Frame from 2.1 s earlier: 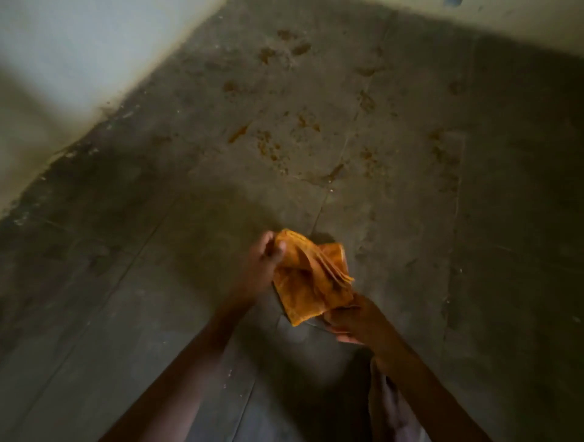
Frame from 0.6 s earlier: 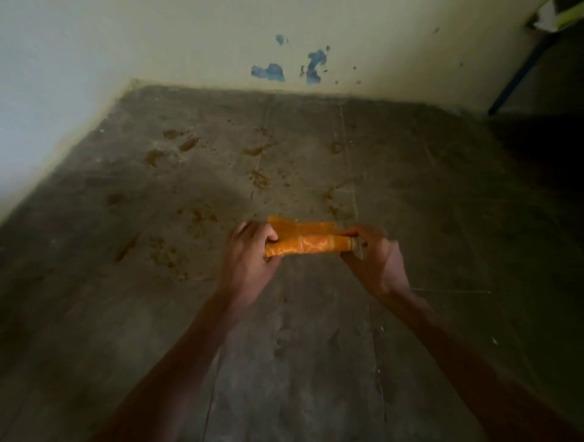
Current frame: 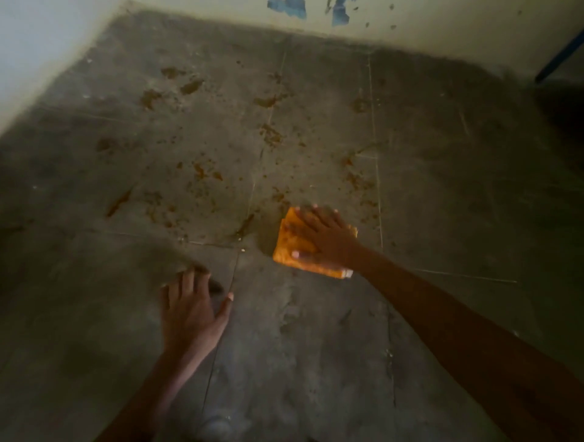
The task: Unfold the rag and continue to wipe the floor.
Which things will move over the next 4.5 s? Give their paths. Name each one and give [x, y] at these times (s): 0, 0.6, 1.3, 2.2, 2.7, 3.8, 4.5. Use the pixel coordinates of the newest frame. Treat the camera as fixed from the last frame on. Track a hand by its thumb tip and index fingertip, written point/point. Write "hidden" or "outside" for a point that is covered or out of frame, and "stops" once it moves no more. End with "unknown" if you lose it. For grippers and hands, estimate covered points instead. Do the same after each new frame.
orange rag: [313, 243] [315, 248] [404, 246] [399, 198] [410, 199] [361, 203] [291, 218]
left hand: [229, 295]/[210, 281] [237, 307]/[202, 277] [347, 264]/[323, 217] [356, 259]/[343, 203] [357, 234]/[353, 194] [333, 258]/[314, 222] [294, 290]/[273, 254]
right hand: [291, 250]/[290, 219] [285, 245]/[308, 216] [380, 237]/[397, 218] [380, 201]/[392, 177] [390, 200]/[401, 178] [345, 210]/[346, 186] [277, 235]/[268, 210]

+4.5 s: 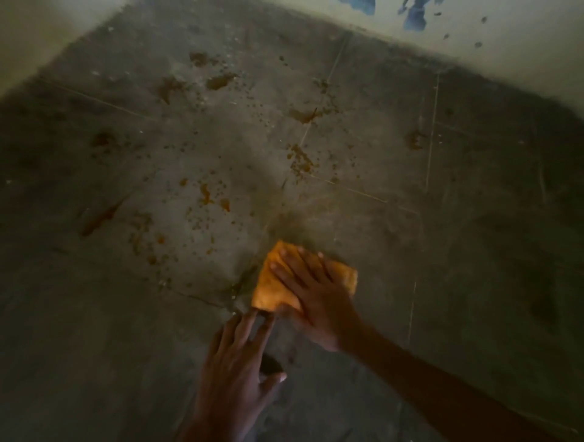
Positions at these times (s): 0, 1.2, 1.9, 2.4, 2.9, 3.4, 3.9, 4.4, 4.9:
orange rag: [303, 283] [141, 250] [48, 199] outside [87, 238] [100, 286] [220, 234] [217, 191] [149, 152]
left hand: [286, 388]/[271, 324] [76, 306]/outside [79, 308]/outside outside outside [28, 288]/outside [128, 265]/[88, 191] [126, 250]/[96, 184] [123, 242]/[94, 184]
right hand: [281, 303]/[277, 264] [108, 277]/[107, 230] [2, 217]/[24, 176] outside [52, 258]/[68, 217] [70, 306]/[77, 261] [191, 240]/[206, 204] [191, 193]/[197, 166] [122, 155]/[125, 133]

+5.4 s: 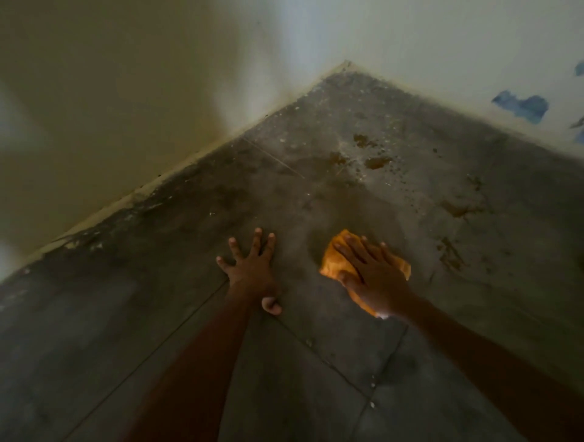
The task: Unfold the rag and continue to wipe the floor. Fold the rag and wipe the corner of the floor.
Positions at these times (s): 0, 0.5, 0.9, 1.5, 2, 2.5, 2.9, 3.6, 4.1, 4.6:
orange rag: [363, 272] [384, 306] [390, 305] [495, 303] [522, 317] [529, 312] [530, 329] outside outside [498, 293]
left hand: [275, 296]/[271, 233] [304, 295]/[282, 267] [376, 290]/[347, 280] [489, 263]/[465, 276] [548, 301]/[534, 291] [572, 261]/[562, 265] [495, 253]/[496, 297] outside outside/[524, 290] [438, 261]/[407, 226]
right hand: [342, 276]/[338, 247] [410, 350]/[403, 300] [410, 313]/[414, 295] [516, 306]/[498, 288] [553, 279]/[505, 282] outside/[518, 320] [579, 309]/[542, 297] outside outside [552, 278]/[559, 269]

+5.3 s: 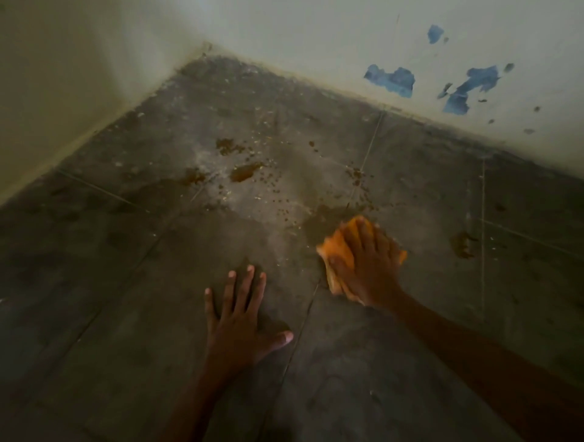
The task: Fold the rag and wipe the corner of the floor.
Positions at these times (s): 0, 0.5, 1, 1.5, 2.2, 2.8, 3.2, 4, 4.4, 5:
orange rag: [360, 258] [294, 213] [201, 177] [166, 195] [234, 164] [337, 310] [475, 428] [492, 338] [500, 340] outside
left hand: [293, 335]/[261, 272] [213, 293]/[160, 241] [213, 291]/[161, 239] [213, 290]/[166, 245] [213, 291]/[161, 242] [220, 287]/[193, 247] [396, 337]/[386, 283] [380, 338]/[361, 263] [417, 284]/[414, 248] [512, 350]/[493, 281]
right hand: [333, 257]/[347, 229] [261, 205]/[281, 185] [170, 179]/[187, 156] [141, 212]/[138, 178] [204, 169]/[214, 147] [309, 318]/[309, 277] [439, 418]/[448, 376] [471, 354]/[459, 317] [475, 342]/[472, 307] outside

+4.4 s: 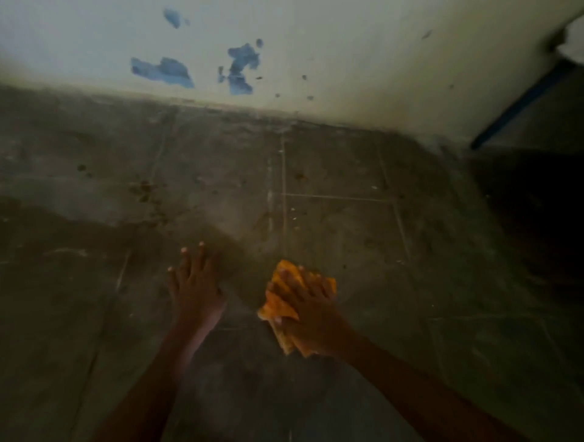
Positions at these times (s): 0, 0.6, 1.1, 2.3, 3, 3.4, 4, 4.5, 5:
orange rag: [297, 304] [405, 332] [382, 305] [342, 225] [276, 202] [257, 183] [267, 247] [223, 255] [185, 214]
left hand: [221, 283]/[210, 250] [309, 308]/[291, 250] [309, 308]/[293, 251] [275, 291]/[245, 235] [275, 292]/[242, 233] [277, 286]/[240, 228] [241, 294]/[211, 229] [152, 277]/[104, 236] [70, 277]/outside
right hand: [275, 317]/[274, 283] [377, 320]/[409, 296] [355, 314]/[368, 277] [319, 228]/[328, 201] [254, 216]/[254, 188] [235, 190]/[241, 164] [243, 266]/[243, 230] [196, 279]/[195, 241] [162, 233]/[167, 201]

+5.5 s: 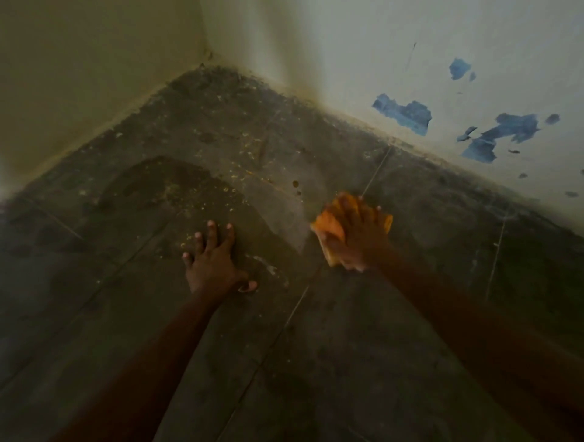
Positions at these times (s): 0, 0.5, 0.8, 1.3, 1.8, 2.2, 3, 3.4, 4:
orange rag: [350, 231] [332, 314] [327, 256] [285, 227] [242, 162] [226, 147] [112, 207] [222, 193] [304, 230]
left hand: [250, 285]/[227, 223] [254, 281]/[229, 220] [263, 262]/[233, 210] [232, 234]/[196, 185] [234, 232]/[181, 186] [231, 227]/[181, 183] [114, 260]/[43, 247] [176, 305]/[113, 262] [233, 313]/[188, 256]
right hand: [323, 239]/[330, 207] [306, 328]/[309, 282] [296, 261]/[308, 232] [265, 244]/[262, 210] [221, 172]/[226, 143] [206, 156]/[206, 133] [80, 225]/[80, 193] [201, 202]/[204, 172] [278, 232]/[288, 207]

